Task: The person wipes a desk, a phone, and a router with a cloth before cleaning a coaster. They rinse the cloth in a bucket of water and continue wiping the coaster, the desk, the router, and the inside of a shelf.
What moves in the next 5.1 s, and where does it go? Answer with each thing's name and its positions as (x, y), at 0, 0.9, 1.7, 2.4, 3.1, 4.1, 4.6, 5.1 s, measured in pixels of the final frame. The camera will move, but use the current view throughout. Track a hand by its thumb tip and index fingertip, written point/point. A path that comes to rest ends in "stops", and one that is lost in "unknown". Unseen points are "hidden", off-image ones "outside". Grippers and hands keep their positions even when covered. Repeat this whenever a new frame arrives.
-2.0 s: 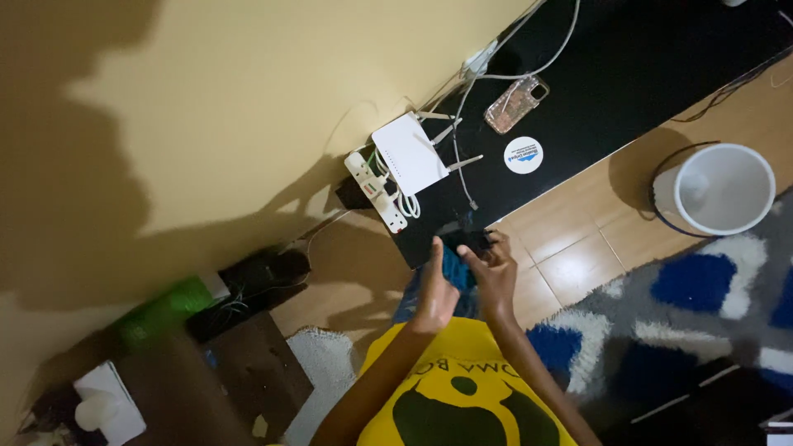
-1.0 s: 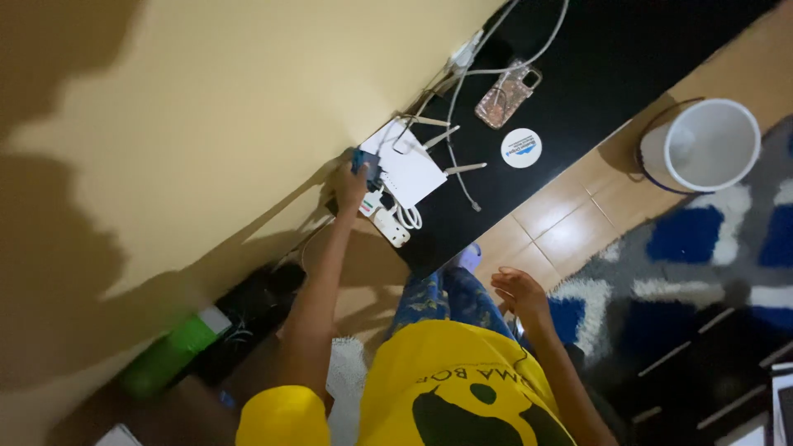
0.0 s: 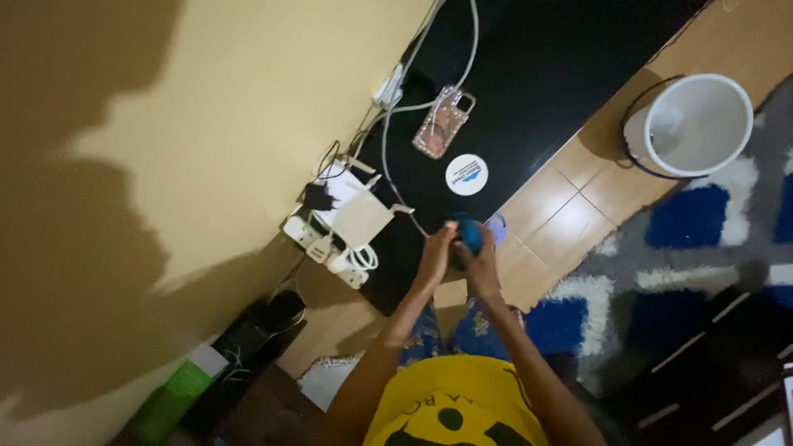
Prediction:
teal cleaning cloth: (467, 235) (615, 220) (476, 247) (500, 248) (502, 313) (502, 297) (547, 302) (532, 316)
round white coaster with blue logo: (466, 175) (484, 187) (495, 266) (497, 297) (494, 336) (501, 348) (512, 356) (545, 349)
left hand: (445, 227)/(458, 223) (491, 187)/(485, 178) (445, 247)/(496, 210) (443, 277)/(505, 231) (437, 271)/(534, 247) (441, 277)/(550, 246) (478, 333)/(509, 232) (481, 302)/(582, 267)
right hand: (458, 241)/(472, 224) (656, 209)/(626, 206) (472, 260)/(485, 252) (487, 275)/(494, 265) (485, 328)/(497, 317) (476, 325)/(484, 315) (554, 292)/(550, 271) (517, 334)/(527, 327)

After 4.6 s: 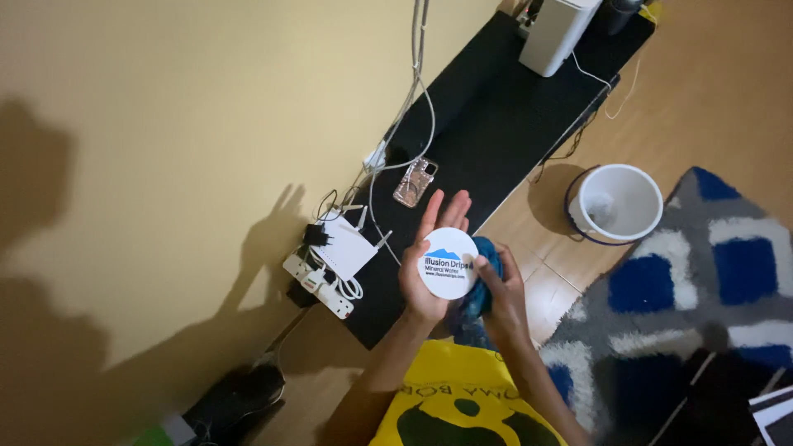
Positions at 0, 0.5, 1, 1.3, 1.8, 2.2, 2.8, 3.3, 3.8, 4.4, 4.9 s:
teal cleaning cloth: (484, 266) (467, 259) (464, 249) (469, 237) (458, 240) (456, 231) (474, 218) (541, 257) (459, 233) (514, 256) (461, 247)
round white coaster with blue logo: (449, 263) (469, 260) (463, 245) (461, 243) (467, 239) (465, 239) (454, 230) (437, 212) (465, 207) (478, 240) (460, 222)
left hand: (425, 244)/(445, 195) (428, 231)/(492, 217) (429, 223)/(486, 207) (426, 218)/(478, 199) (426, 212)/(482, 205) (422, 214)/(478, 207) (419, 198)/(466, 192) (379, 175)/(450, 164) (407, 200)/(471, 180) (460, 227)/(476, 197) (432, 256)/(451, 181)
right hand: (487, 254)/(485, 246) (460, 278)/(464, 263) (452, 266)/(455, 257) (453, 258)/(455, 251) (442, 264)/(445, 250) (437, 263)/(442, 247) (464, 259)/(459, 240) (545, 264)/(539, 256) (433, 286)/(437, 238) (513, 223)/(511, 204) (459, 295)/(460, 252)

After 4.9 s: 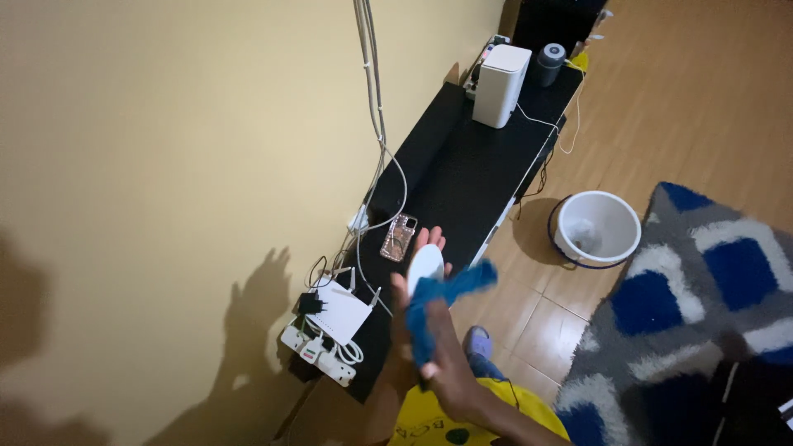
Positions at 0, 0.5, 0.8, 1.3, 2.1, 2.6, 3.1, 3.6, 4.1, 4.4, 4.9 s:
teal cleaning cloth: (440, 295) (438, 300) (460, 285) (461, 277) (485, 290) (432, 306) (437, 305) (425, 288) (517, 276) (506, 297) (442, 307)
round white coaster with blue logo: (426, 273) (438, 275) (430, 279) (430, 283) (441, 286) (406, 323) (405, 291) (412, 285) (398, 294) (401, 285) (409, 290)
left hand: (404, 308)/(414, 237) (381, 267)/(441, 238) (381, 261)/(436, 236) (374, 267)/(439, 249) (420, 278)/(423, 252) (376, 282)/(427, 245) (364, 282)/(412, 249) (366, 283)/(420, 254) (348, 271)/(409, 244) (356, 264)/(414, 237) (368, 273)/(417, 243)
right hand: (444, 342)/(441, 300) (421, 342)/(414, 305) (446, 319)/(444, 284) (438, 312)/(443, 276) (487, 275)/(468, 267) (415, 376)/(421, 329) (413, 364)/(409, 334) (409, 337)/(408, 312) (553, 259)/(547, 254) (511, 302)/(499, 285) (440, 313)/(440, 303)

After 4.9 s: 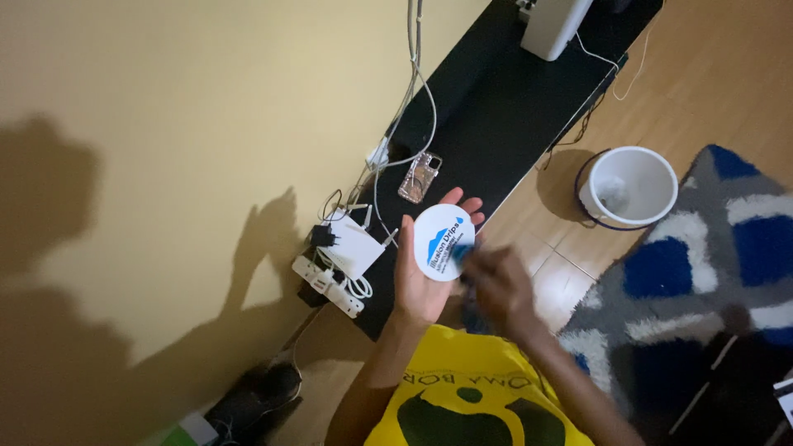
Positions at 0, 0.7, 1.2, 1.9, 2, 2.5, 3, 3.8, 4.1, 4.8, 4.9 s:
teal cleaning cloth: (466, 258) (572, 243) (650, 279) (615, 220) (625, 215) (641, 189) (641, 189) (641, 189) (631, 195) stops
round white coaster with blue logo: (444, 242) (481, 226) (473, 172) (473, 172) (473, 172) hidden hidden hidden hidden hidden hidden
left hand: (401, 219)/(456, 189) (459, 205)/(475, 203) (457, 175)/(446, 163) (616, 199)/(618, 201) (622, 193)/(623, 194) (574, 209)/(573, 209) (584, 209)/(586, 210) (575, 207)/(577, 207) (580, 205)/(588, 204) (588, 208)/(584, 214) (596, 214)/(589, 215)
right hand: (469, 267)/(470, 256) (603, 244)/(602, 234) (681, 261)/(679, 257) (630, 226)/(628, 223) (640, 220)/(638, 216) (618, 243)/(617, 237) (610, 210)/(607, 209) (607, 202)/(606, 201) (592, 212)/(597, 209) (626, 206)/(620, 205) (622, 209)/(614, 205)

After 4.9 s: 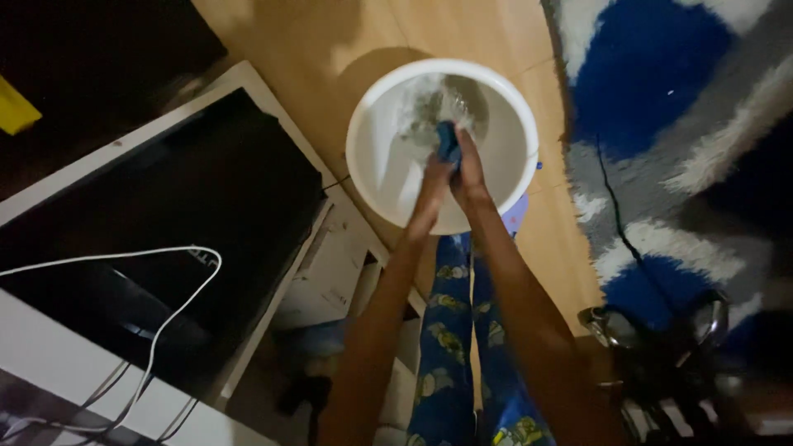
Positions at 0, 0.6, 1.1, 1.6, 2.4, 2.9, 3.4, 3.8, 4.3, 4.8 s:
teal cleaning cloth: (447, 145) (432, 180) (437, 186) (436, 193) (424, 197) (415, 178) (432, 192) (448, 205) (445, 203) (437, 212)
left hand: (450, 157)/(449, 149) (427, 180)/(427, 154) (417, 208)/(423, 198) (420, 202)/(423, 181) (433, 150)/(435, 184) (416, 140)/(426, 166) (469, 178)/(443, 159) (425, 207)/(412, 180) (419, 202)/(426, 185) (433, 211)/(432, 193)
right hand: (465, 130)/(452, 128) (435, 158)/(434, 149) (434, 156)/(426, 157) (448, 152)/(438, 171) (464, 210)/(430, 210) (467, 198)/(451, 189) (450, 169)/(455, 157) (448, 168)/(441, 176) (449, 176)/(446, 187) (460, 167)/(430, 179)

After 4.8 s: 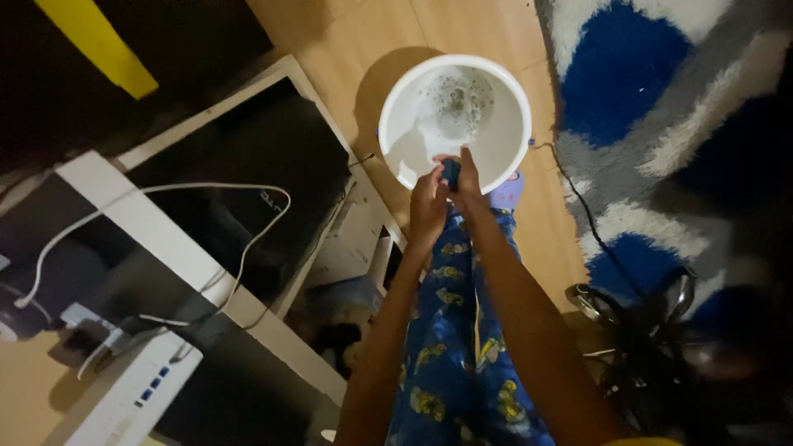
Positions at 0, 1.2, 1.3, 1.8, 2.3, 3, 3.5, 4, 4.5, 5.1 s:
teal cleaning cloth: (450, 172) (446, 352) (438, 378) outside outside outside outside outside outside outside
round white coaster with blue logo: hidden (343, 424) (348, 416) (358, 443) outside outside outside outside outside outside
left hand: (444, 177)/(443, 164) (352, 416)/(326, 420) (354, 410)/(324, 413) outside/(353, 428) outside outside outside outside outside outside
right hand: (465, 147)/(440, 157) (454, 348)/(446, 338) (447, 376)/(438, 365) outside outside outside outside outside outside outside

